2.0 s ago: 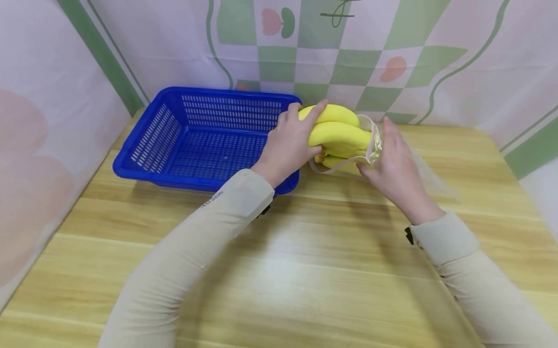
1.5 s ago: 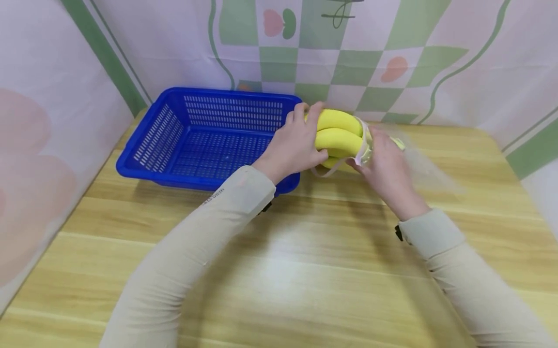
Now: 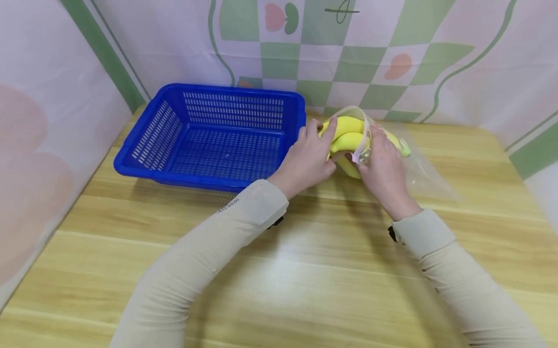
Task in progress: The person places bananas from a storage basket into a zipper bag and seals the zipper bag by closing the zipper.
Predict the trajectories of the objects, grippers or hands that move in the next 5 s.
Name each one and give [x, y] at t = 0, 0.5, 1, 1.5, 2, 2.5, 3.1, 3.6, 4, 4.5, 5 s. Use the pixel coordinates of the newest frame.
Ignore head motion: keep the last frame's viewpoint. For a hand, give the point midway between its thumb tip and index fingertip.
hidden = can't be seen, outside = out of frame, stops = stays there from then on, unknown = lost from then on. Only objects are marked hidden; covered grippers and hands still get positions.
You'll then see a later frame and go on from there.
banana bunch with yellow stem: [350, 134] [353, 135] [360, 136] [365, 134] [367, 134] [370, 134] [378, 131] [370, 136] [394, 142] [402, 147] [408, 147]
banana bunch with brown stem: [348, 164] [348, 164] hidden hidden hidden hidden hidden [356, 151] [360, 149] [363, 159] [366, 155]
clear zipper bag: [387, 156] [389, 156] [391, 155] [394, 154] [392, 153] [393, 153] [398, 151] [382, 151] [382, 142] [393, 141] [398, 136]
left hand: [347, 137] [348, 141] [353, 144] [346, 140] [349, 138] [357, 139] [354, 122] [332, 112] [330, 121] [343, 116] [342, 106]
right hand: [371, 140] [370, 140] [373, 139] [371, 139] [371, 138] [372, 136] [372, 136] [384, 125] [424, 104] [466, 96] [496, 80]

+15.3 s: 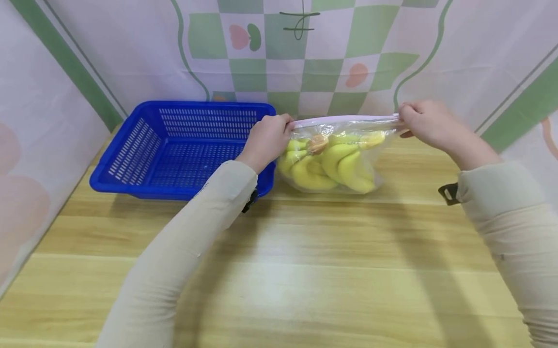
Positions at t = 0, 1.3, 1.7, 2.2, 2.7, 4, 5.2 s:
banana bunch with brown stem: hidden [315, 165] [321, 168] [326, 166] [327, 151] stops

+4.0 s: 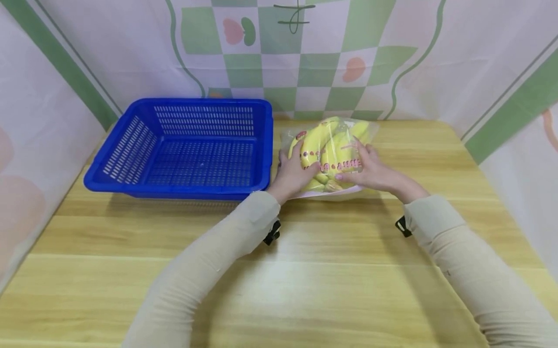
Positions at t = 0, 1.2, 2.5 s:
banana bunch with brown stem: [317, 149] [321, 149] [329, 146]
left hand: [322, 150] [331, 151] [337, 144]
right hand: [356, 154] [354, 157] [364, 140]

